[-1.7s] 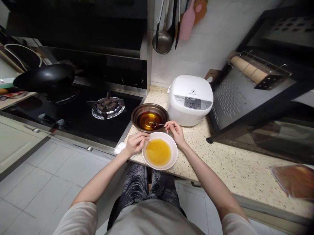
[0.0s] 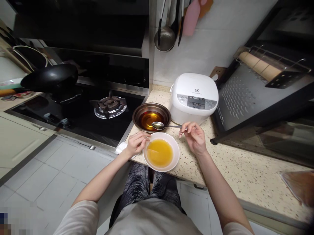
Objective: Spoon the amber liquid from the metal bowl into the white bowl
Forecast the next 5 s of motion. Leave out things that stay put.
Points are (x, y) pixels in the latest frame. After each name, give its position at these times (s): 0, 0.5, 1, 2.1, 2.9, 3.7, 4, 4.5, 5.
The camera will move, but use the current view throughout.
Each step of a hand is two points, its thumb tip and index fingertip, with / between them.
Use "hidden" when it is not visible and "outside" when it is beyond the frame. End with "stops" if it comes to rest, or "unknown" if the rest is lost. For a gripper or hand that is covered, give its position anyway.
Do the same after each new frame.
metal spoon: (168, 127) (169, 135) (170, 137) (170, 122) (162, 124) (160, 124) (161, 124) (164, 124) (171, 129)
right hand: (193, 128)/(188, 133) (195, 128)/(193, 136) (191, 135)/(189, 142) (191, 122)/(187, 127) (173, 124)/(171, 129) (174, 126)/(171, 131) (176, 126)/(173, 131) (184, 125)/(181, 131) (196, 125)/(193, 132)

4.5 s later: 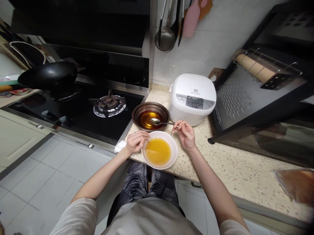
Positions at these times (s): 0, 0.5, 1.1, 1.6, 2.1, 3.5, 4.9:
metal spoon: (163, 123) (170, 128) (170, 134) (170, 136) (168, 128) (157, 125) (170, 128)
right hand: (183, 124)/(179, 130) (194, 124)/(192, 131) (196, 127)/(192, 135) (193, 134)/(189, 142) (192, 122)/(190, 130) (173, 122)/(172, 127) (195, 122)/(193, 130)

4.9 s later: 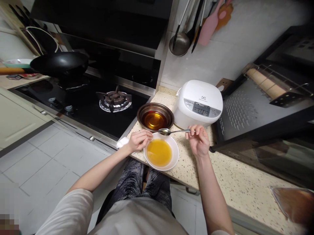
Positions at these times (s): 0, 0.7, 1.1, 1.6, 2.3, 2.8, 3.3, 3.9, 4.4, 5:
metal spoon: (175, 131) (173, 140) (174, 129) (165, 124) (163, 126) (164, 125) (167, 126) (173, 134) (170, 137) (172, 138)
right hand: (201, 128)/(198, 136) (197, 139)/(193, 147) (200, 126)/(197, 133) (182, 122)/(180, 127) (178, 124)/(176, 128) (181, 124)/(180, 130) (187, 124)/(185, 130) (197, 126)/(195, 134) (191, 132)/(188, 138) (195, 135)/(189, 141)

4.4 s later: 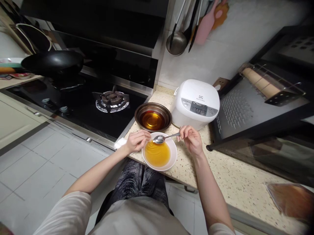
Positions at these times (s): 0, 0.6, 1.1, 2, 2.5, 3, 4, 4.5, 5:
metal spoon: (168, 137) (170, 138) (170, 127) (162, 125) (160, 125) (165, 124) (171, 135) (170, 139) (170, 133)
right hand: (189, 131)/(186, 138) (192, 134)/(187, 141) (195, 126)/(190, 131) (174, 125)/(171, 130) (176, 125)/(174, 131) (185, 126)/(182, 131) (198, 130)/(194, 139) (190, 135)/(186, 142) (196, 126)/(192, 134)

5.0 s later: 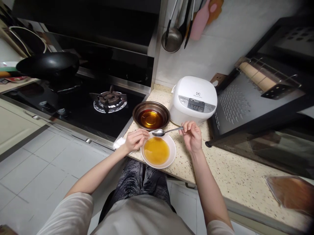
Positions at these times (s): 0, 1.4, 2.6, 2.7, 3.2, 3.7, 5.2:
metal spoon: (168, 131) (158, 124) (169, 125) (169, 127) (166, 136) (168, 137) (161, 123)
right hand: (193, 123)/(189, 131) (172, 123)/(169, 128) (194, 124)/(190, 131) (195, 124)/(191, 131) (188, 129)/(185, 137) (186, 134)/(184, 142) (172, 123)/(169, 128)

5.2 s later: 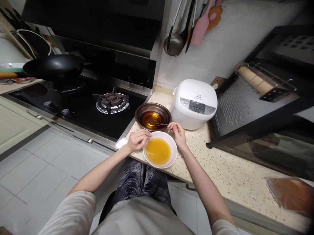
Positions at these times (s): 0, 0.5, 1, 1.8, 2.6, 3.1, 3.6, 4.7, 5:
metal spoon: (162, 124) (160, 124) (165, 122) (171, 130) (171, 137) (172, 136) (171, 121) (160, 125) (160, 125)
right hand: (174, 124)/(170, 129) (175, 124)/(172, 129) (184, 123)/(180, 129) (197, 125)/(193, 133) (190, 131)/(188, 139) (194, 128)/(190, 135) (187, 123)/(184, 126) (171, 125)/(168, 128) (172, 125)/(170, 130)

